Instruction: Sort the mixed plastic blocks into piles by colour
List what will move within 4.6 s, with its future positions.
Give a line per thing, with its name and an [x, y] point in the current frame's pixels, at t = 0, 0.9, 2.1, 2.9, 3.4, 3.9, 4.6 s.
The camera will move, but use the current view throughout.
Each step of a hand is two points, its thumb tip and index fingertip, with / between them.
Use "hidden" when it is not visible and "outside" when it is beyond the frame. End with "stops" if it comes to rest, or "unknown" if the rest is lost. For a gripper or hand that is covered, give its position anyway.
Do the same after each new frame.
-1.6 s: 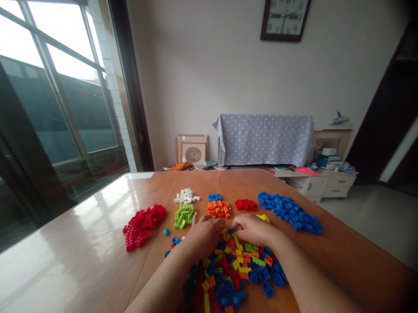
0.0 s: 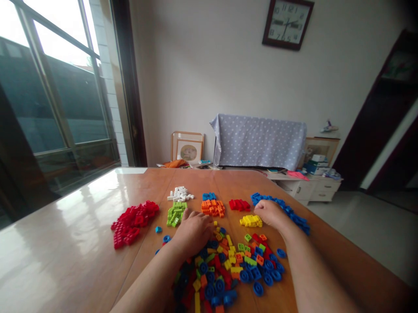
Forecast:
right hand: [257, 213]/[256, 215] [246, 212]/[243, 213] [245, 213]/[247, 217] [246, 216]/[248, 217] [247, 215]/[245, 212] [245, 220]/[244, 219] [246, 219]/[248, 219]

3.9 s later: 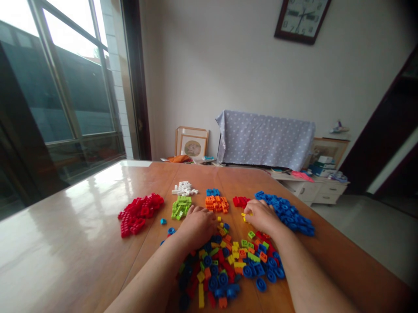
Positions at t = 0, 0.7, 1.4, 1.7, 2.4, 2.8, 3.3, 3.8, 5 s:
small yellow block: [219, 219] [219, 219] [219, 219] [219, 219] [219, 219] [219, 219] [219, 219] [219, 219] [228, 222]
right hand: [249, 217]/[247, 216] [250, 216]/[252, 216] [248, 216]/[243, 212] [236, 217]/[230, 216] [227, 226]/[215, 221] [236, 220]/[233, 222] [252, 205]/[251, 208] [253, 214]/[252, 215] [235, 221]/[227, 220]

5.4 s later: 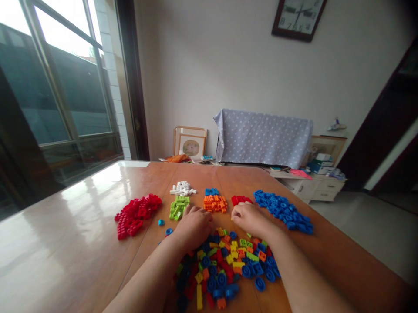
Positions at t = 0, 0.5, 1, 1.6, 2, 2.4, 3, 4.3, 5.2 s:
small yellow block: [233, 220] [252, 211] hidden hidden hidden hidden hidden hidden hidden
small yellow block: [219, 230] [219, 230] [219, 230] [219, 230] [219, 230] [224, 226] [229, 221] [262, 209] [259, 211]
left hand: [211, 225]/[212, 225] [211, 224]/[213, 225] [212, 225]/[212, 225] [211, 225]/[212, 225] [204, 222]/[209, 221] [202, 220]/[206, 217] [205, 221]/[208, 219] stops
right hand: [236, 217]/[236, 220] [255, 210]/[255, 213] [256, 215]/[257, 218] [255, 209]/[258, 214] [240, 222]/[238, 222] [221, 232]/[221, 229] [231, 222]/[232, 221] [261, 206]/[262, 205] [262, 211]/[260, 210]

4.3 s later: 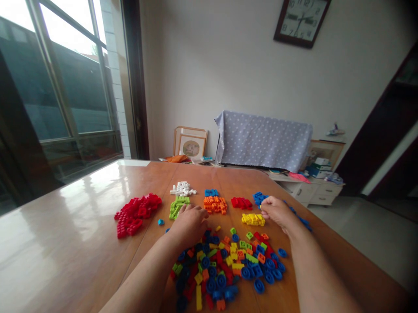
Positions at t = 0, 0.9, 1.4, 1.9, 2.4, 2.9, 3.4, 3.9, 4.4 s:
small yellow block: [218, 229] [218, 229] [218, 229] [218, 229] [218, 229] [226, 220] [250, 213] [253, 214] hidden
right hand: [261, 208]/[262, 207] [262, 214]/[260, 212] [263, 210]/[261, 214] [262, 210]/[262, 215] [245, 211]/[241, 210] [231, 221]/[230, 222] [253, 212]/[256, 215] [257, 209]/[260, 215] [251, 223]/[255, 228]

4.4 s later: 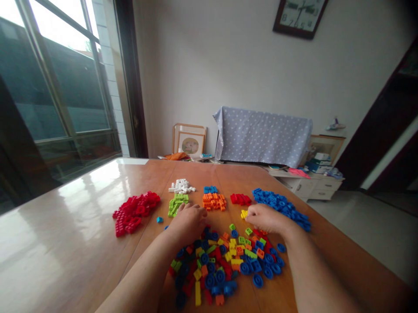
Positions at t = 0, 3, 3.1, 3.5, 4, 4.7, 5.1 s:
left hand: [205, 220]/[207, 221] [178, 220]/[182, 215] [178, 212]/[180, 208] [177, 184]/[174, 185] [180, 177]/[177, 177] [162, 214]/[164, 214] [159, 223]/[164, 221]
right hand: [250, 219]/[254, 224] [229, 221]/[227, 223] [229, 221]/[227, 223] [231, 217]/[231, 219] [235, 213]/[233, 215] [232, 217]/[232, 220] [231, 218]/[231, 221]

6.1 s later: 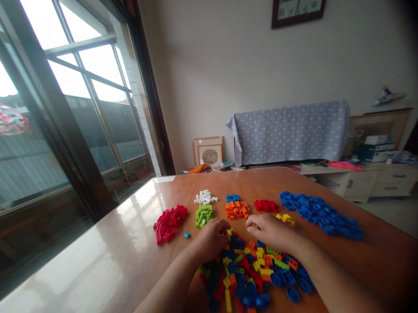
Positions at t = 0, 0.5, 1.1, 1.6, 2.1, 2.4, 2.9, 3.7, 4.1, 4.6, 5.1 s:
lime green block: [229, 232] [210, 210] [205, 210] hidden hidden hidden hidden hidden hidden hidden hidden
lime green block: hidden [230, 232] [230, 232] [220, 226] [211, 221] [205, 218] [209, 219] [204, 222] hidden hidden hidden
left hand: [224, 238]/[231, 231] [207, 217]/[212, 214] [201, 217]/[208, 214] [236, 238]/[242, 234] [226, 228]/[228, 224] [209, 219]/[212, 212] [212, 226]/[212, 214] [199, 226]/[206, 224] [211, 242]/[217, 240] [193, 217]/[195, 214] [192, 220]/[196, 212]

